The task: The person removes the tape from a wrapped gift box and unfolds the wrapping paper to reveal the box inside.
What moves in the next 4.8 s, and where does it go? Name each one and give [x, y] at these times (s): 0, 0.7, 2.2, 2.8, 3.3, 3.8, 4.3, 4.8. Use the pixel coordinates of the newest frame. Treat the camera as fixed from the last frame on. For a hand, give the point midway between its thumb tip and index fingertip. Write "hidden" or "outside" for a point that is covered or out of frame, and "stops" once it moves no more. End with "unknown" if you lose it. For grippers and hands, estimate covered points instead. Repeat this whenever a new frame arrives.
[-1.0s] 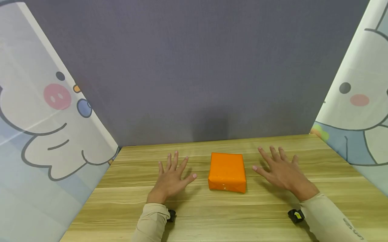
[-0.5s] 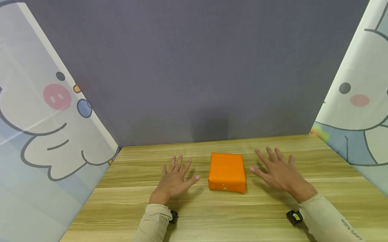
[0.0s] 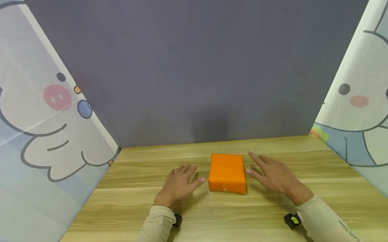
left hand: [200, 175] [208, 174] [213, 177] [215, 178] [214, 178] [216, 178] [210, 171] [208, 170]
right hand: [251, 164] [243, 167] [243, 174] [245, 175] [245, 174] [246, 172] stops

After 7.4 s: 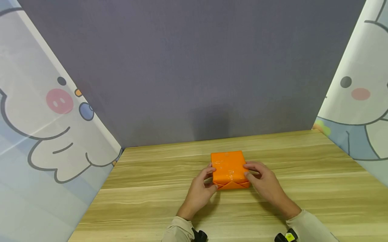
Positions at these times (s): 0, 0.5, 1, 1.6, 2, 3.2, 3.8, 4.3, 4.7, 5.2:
left hand: [218, 181] [219, 176] [222, 172] [221, 168] [225, 168] [223, 165] [224, 165] [221, 165] [220, 166] [218, 165]

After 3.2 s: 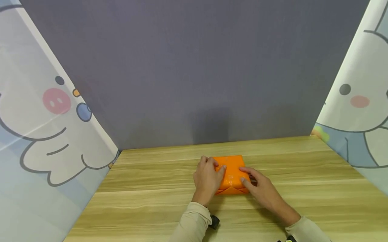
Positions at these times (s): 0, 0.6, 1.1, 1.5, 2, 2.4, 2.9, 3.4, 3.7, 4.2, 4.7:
left hand: [223, 170] [224, 169] [221, 170] [220, 170] [217, 169] [216, 170] [215, 169] [213, 169] [210, 168] [207, 168] [205, 167]

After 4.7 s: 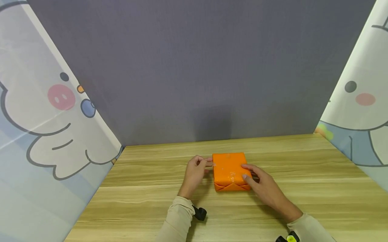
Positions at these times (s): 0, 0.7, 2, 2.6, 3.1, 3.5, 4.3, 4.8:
left hand: [206, 164] [203, 165] [204, 172] [216, 165] [217, 169] [218, 168] [222, 168] [223, 173]
right hand: [243, 173] [243, 173] [245, 172] [250, 168] [259, 171] [255, 171] [249, 173] [248, 173]

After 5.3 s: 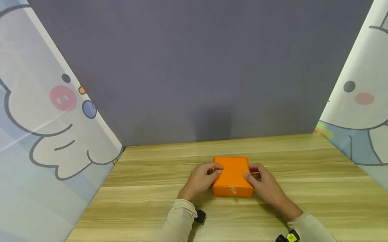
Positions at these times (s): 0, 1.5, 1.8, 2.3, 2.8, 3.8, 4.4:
left hand: [223, 173] [222, 172] [221, 171] [217, 170] stops

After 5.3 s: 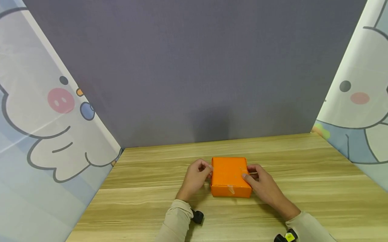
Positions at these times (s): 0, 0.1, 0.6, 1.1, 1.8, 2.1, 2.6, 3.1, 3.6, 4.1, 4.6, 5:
left hand: [211, 171] [211, 171] [208, 170] [208, 170] [206, 170] [206, 170] [205, 171] [201, 169] [198, 169] [194, 170] [194, 167] [205, 166]

